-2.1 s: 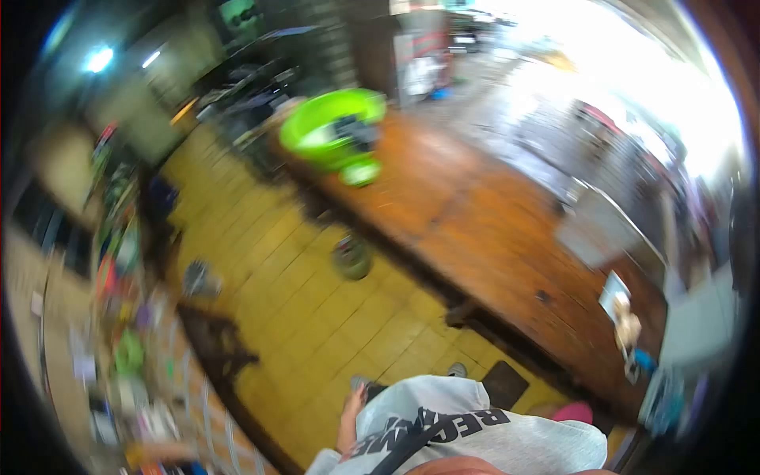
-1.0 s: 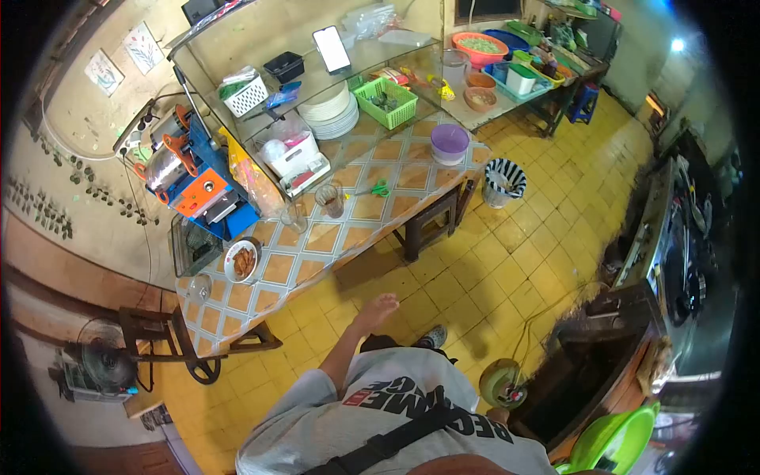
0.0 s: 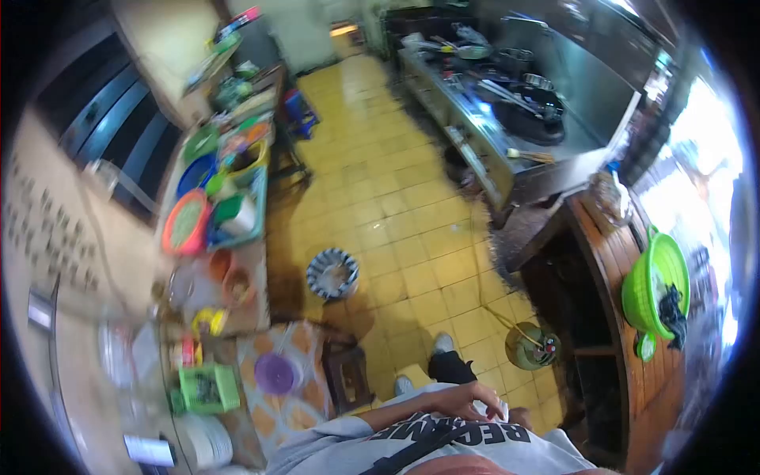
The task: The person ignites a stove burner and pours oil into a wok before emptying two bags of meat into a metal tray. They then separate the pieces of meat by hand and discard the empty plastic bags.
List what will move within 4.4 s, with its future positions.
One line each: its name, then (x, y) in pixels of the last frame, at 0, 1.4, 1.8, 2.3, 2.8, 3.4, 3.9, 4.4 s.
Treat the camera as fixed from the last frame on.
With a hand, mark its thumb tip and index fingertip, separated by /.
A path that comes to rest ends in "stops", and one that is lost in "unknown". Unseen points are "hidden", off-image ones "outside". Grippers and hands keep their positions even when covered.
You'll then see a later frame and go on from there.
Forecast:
left hand: (490, 425)/(502, 418) (489, 166)/(495, 167) (520, 151)/(523, 153) (530, 153)/(532, 159) (526, 150)/(525, 156) (537, 160)/(535, 165) (508, 140)/(509, 146) (420, 95)/(423, 99)
right hand: (504, 410)/(507, 407) (473, 277)/(471, 282) (545, 220)/(545, 226) (594, 215)/(591, 211) (596, 210)/(589, 210) (594, 207)/(588, 210) (568, 161)/(567, 159) (422, 64)/(419, 68)

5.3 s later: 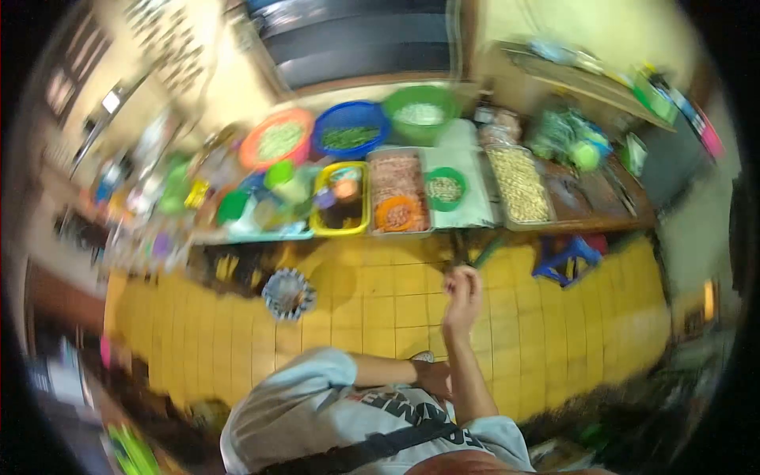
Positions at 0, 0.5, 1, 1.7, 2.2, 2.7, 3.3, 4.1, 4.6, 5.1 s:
long-nozzle gas lighter: hidden hidden hidden hidden hidden hidden hidden (130, 262) (146, 389) (222, 474)
left hand: (464, 389)/(471, 389) (363, 358)/(374, 348) (221, 347)/(233, 337) (134, 285)/(143, 278) (130, 268)/(140, 263) (147, 286)/(154, 284) (131, 263)/(132, 264) (153, 329)/(155, 326) (201, 413)/(202, 414) outside
right hand: (453, 280)/(449, 280) (231, 393)/(233, 391) (188, 439)/(191, 438) (150, 390)/(156, 392) (121, 332)/(125, 334) (166, 198)/(166, 194) (145, 209)/(148, 207) (134, 279)/(136, 278) (160, 389)/(159, 385) outside

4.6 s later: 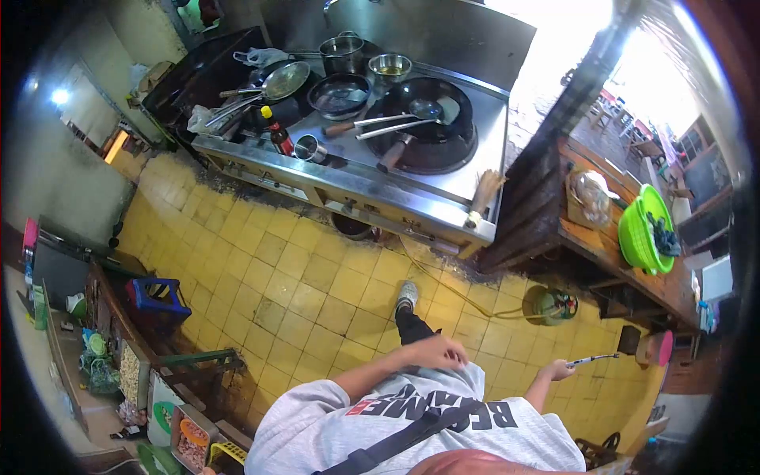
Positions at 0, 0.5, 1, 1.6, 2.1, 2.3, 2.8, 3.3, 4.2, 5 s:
long steel wok spatula: (406, 125) (406, 125) (406, 122) (433, 103) (292, 89) (287, 94) (286, 103) stops
long-nozzle gas lighter: (593, 359) (503, 245) (378, 131) (399, 123) (300, 89) (291, 94) (293, 105) (381, 101) (458, 162) (485, 171)
left hand: (457, 365)/(461, 360) (341, 156)/(338, 147) (346, 142)/(341, 145) (351, 143)/(350, 148) (328, 192)/(337, 200) (337, 217)/(343, 222) (360, 226)/(363, 229) (378, 238)/(381, 240) (373, 236)/(375, 241) (407, 155)/(403, 163)
right hand: (569, 361)/(572, 365) (460, 173)/(454, 180) (366, 131)/(373, 131) (387, 138)/(387, 139) (297, 103)/(299, 103) (284, 103)/(288, 105) (289, 112)/(290, 117) (368, 110)/(368, 111) (447, 175)/(442, 182) (474, 182)/(479, 184)

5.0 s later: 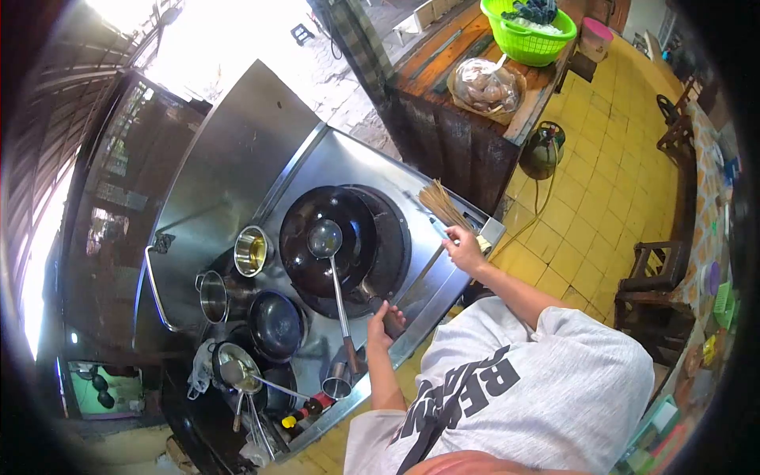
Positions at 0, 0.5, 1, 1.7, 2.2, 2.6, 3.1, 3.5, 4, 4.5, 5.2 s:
black wok with handle: (328, 241) (328, 251) (313, 286) (309, 286) (311, 283) (311, 284) (311, 284) (315, 282) (322, 266) (333, 247) (327, 244)
long-nozzle gas lighter: (432, 220) (406, 189) (329, 198) hidden hidden hidden hidden (375, 90) (523, 115) (509, 106) (478, 156)
left hand: (384, 302)/(390, 308) (405, 316)/(404, 321) (406, 339)/(406, 341) (403, 342)/(402, 345) (401, 341)/(400, 343) (401, 344)/(399, 345) (400, 344)/(400, 346) (401, 347)/(398, 349) (393, 339)/(391, 342) (392, 308)/(392, 312) (380, 340)/(377, 340)
right hand: (444, 241)/(445, 233) (435, 215)/(430, 209) (357, 212)/(361, 211) (348, 250)/(353, 251) (352, 253)/(356, 255) (348, 258)/(351, 260) (348, 246)/(351, 248) (417, 127)/(415, 127) (529, 121)/(536, 117) (508, 143)/(515, 134) (362, 318)/(362, 311)

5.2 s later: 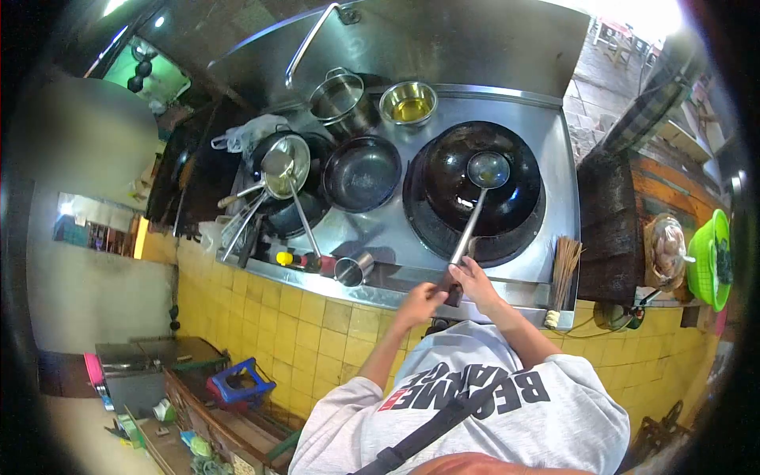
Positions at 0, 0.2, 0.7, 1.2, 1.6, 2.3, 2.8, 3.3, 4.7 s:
steel ladle with wooden handle: (469, 226) (479, 231) (496, 233) (486, 214) stops
left hand: (446, 296)/(439, 290) (460, 310)/(459, 304) (419, 308)/(415, 301) (410, 344)/(413, 340) (422, 411)/(428, 410) (339, 221)/(339, 219) (355, 194)/(356, 187) (370, 189)/(367, 192) (523, 351)/(530, 342)
right hand: (456, 267)/(459, 261) (467, 266)/(472, 266) (493, 283)/(501, 271) (352, 198)/(353, 183) (356, 188)/(361, 184) (363, 188)/(364, 188) (367, 189)/(367, 189) (449, 240)/(450, 237) (580, 389)/(558, 382)

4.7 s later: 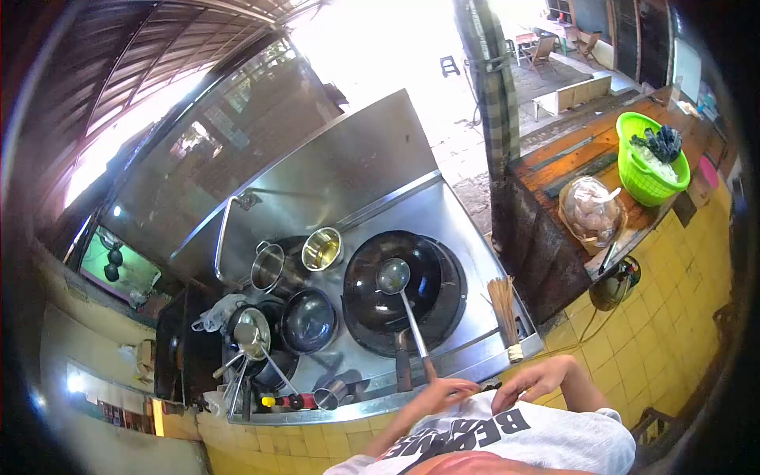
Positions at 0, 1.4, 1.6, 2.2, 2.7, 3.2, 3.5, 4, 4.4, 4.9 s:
steel ladle with wooden handle: (412, 318) (412, 318) (409, 319) (419, 310) (393, 276) (338, 249) (338, 259) (352, 261) (404, 297) (366, 265)
left hand: (468, 398)/(474, 388) (431, 393)/(429, 392) (421, 383)/(418, 384) (424, 375)/(423, 368) (403, 404)/(397, 397) (415, 452)/(419, 450) (393, 435)/(397, 434) (377, 444)/(380, 442) (377, 448)/(380, 446) (395, 447)/(399, 445)
right hand: (518, 405)/(495, 410) (438, 365)/(452, 354) (425, 377)/(438, 369) (434, 351)/(436, 353) (411, 325)/(412, 323) (340, 274)/(343, 275) (332, 279)/(334, 280) (363, 280)/(363, 283) (424, 336)/(423, 327) (382, 305)/(379, 301)

